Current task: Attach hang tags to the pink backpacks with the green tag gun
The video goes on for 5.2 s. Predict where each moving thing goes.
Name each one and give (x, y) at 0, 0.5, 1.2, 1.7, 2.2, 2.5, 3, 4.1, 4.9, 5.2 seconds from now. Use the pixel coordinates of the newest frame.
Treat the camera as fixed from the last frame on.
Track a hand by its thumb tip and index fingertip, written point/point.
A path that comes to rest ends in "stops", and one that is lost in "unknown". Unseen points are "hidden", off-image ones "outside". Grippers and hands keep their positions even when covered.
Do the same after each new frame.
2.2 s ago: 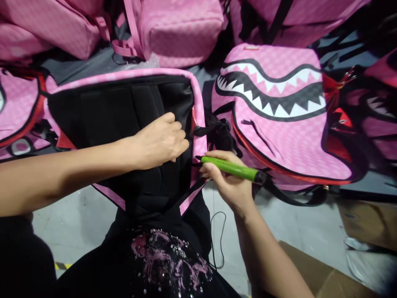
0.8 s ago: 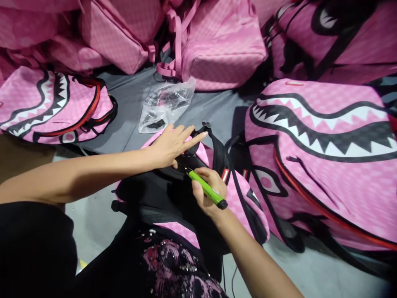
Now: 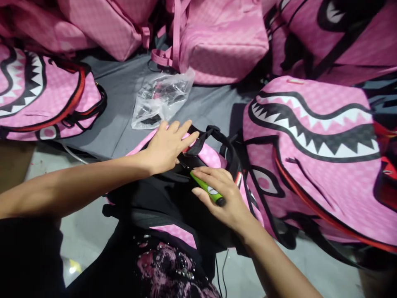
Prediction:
green pen-shaped tag tool: (208, 188) (204, 184) (209, 182) (206, 181) (198, 179) (198, 179) (197, 181) (176, 175) (176, 174) (174, 171)
pink shark-mouth backpack: (186, 190) (184, 187) (182, 184) (177, 180) (178, 181) (176, 184) (177, 184) (190, 198) (191, 194) (188, 194)
left hand: (179, 157)/(198, 132) (178, 157)/(203, 129) (188, 157)/(219, 142) (191, 161)/(216, 144) (188, 160)/(214, 140) (186, 157)/(212, 138) (186, 152)/(210, 136) (156, 162)/(179, 118) (156, 151)/(176, 124) (157, 151)/(176, 124)
right hand: (196, 188)/(194, 175) (192, 179)/(190, 173) (197, 184)/(194, 173) (194, 179)/(188, 171) (191, 178)/(184, 171) (189, 177)/(186, 170) (187, 174)/(186, 169) (169, 173)/(165, 165) stops

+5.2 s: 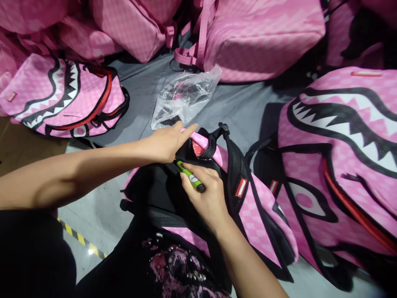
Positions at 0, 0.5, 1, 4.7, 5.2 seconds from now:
green pen-shaped tag tool: (192, 177) (192, 176) (192, 177) (146, 188) (301, 174)
pink shark-mouth backpack: (206, 203) (203, 201) (200, 200) outside outside
pink shark-mouth backpack: (65, 98) (65, 98) (65, 98) hidden (160, 132)
right hand: (185, 175)/(183, 168) (184, 175)/(181, 167) (185, 174)/(182, 166) (128, 187)/(134, 183) (264, 162)/(274, 138)

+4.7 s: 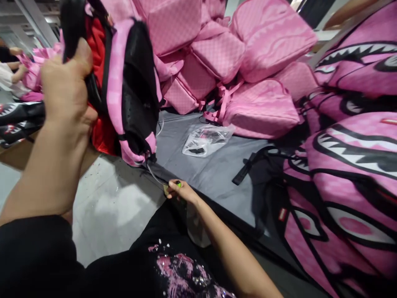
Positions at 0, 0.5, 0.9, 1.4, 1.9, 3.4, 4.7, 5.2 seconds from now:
green pen-shaped tag tool: (177, 186) (290, 185) (272, 196) (308, 205) (251, 220) (282, 205) hidden hidden
pink shark-mouth backpack: hidden (214, 137) (213, 193) (223, 181) (233, 174) (228, 164) stops
right hand: (167, 180)/(168, 182) (264, 171)/(273, 165) (254, 189)/(259, 182) (279, 187)/(278, 180) (238, 217)/(250, 205) (261, 188)/(260, 193) unknown

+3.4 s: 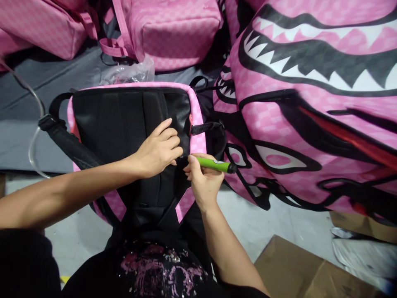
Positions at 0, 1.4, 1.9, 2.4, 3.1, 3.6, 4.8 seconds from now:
green pen-shaped tag tool: (212, 164) hidden hidden (210, 208) (163, 166) (166, 195) (159, 172)
pink shark-mouth backpack: (136, 153) (152, 141) (145, 149) (135, 244) (152, 196) (158, 191) (152, 186)
left hand: (177, 158)/(175, 153) (175, 155)/(181, 149) (167, 165)/(171, 156) (144, 214)/(139, 196) (137, 141)/(146, 137) (148, 159)/(154, 124) (142, 157)/(150, 126)

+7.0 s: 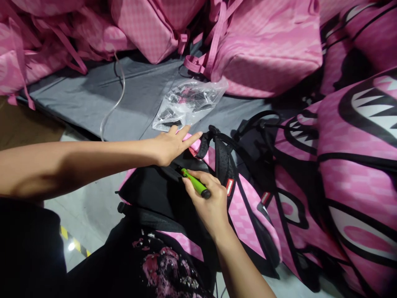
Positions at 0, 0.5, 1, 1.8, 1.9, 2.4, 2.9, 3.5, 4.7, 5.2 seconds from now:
green pen-shaped tag tool: (196, 184) (184, 176) (182, 174) (181, 174) (184, 175) (183, 175) (183, 175) (183, 174) (182, 123) (178, 118)
pink shark-mouth backpack: (198, 207) (196, 201) (195, 198) (194, 198) (196, 197) (195, 198) (195, 199) (195, 197) (171, 190) (170, 190)
left hand: (166, 155)/(200, 134) (167, 153)/(199, 134) (167, 153)/(199, 133) (167, 152)/(198, 134) (167, 151)/(198, 134) (167, 151)/(198, 134) (167, 151)/(198, 134) (168, 151)/(198, 134) (144, 159)/(174, 138) (146, 152)/(175, 136)
right hand: (185, 179)/(186, 175) (174, 173)/(176, 168) (173, 171)/(174, 167) (173, 170)/(174, 166) (174, 170)/(175, 168) (174, 170)/(175, 167) (173, 170)/(175, 167) (173, 170)/(175, 167) (183, 123)/(180, 117) (176, 119)/(180, 118)

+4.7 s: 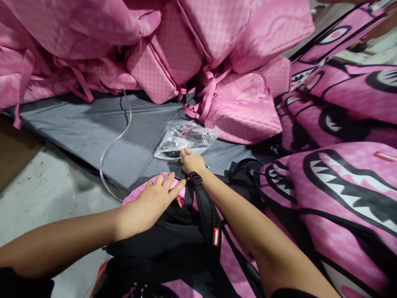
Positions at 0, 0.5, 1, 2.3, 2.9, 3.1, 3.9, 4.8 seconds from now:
green pen-shaped tag tool: (183, 161) (179, 156) (190, 165) (234, 213) (220, 252) (188, 243) (169, 229) (152, 213)
pink shark-mouth backpack: (180, 244) (180, 245) (183, 239) outside (187, 279) (187, 274) (179, 258) (190, 278)
black hang tag: hidden hidden hidden (197, 196) (189, 229) (172, 223) hidden hidden
left hand: (150, 203)/(181, 182) (154, 196)/(183, 181) (154, 194)/(183, 180) (197, 203)/(192, 199) (157, 218)/(157, 192) (152, 224)/(147, 188) (147, 225)/(142, 191) (147, 228)/(141, 199)
right hand: (185, 163)/(181, 155) (178, 157)/(180, 156) (181, 160)/(182, 159) (205, 211)/(202, 208) (210, 239)/(197, 232) (196, 238)/(179, 224) (176, 228)/(169, 232) (153, 217)/(152, 216)

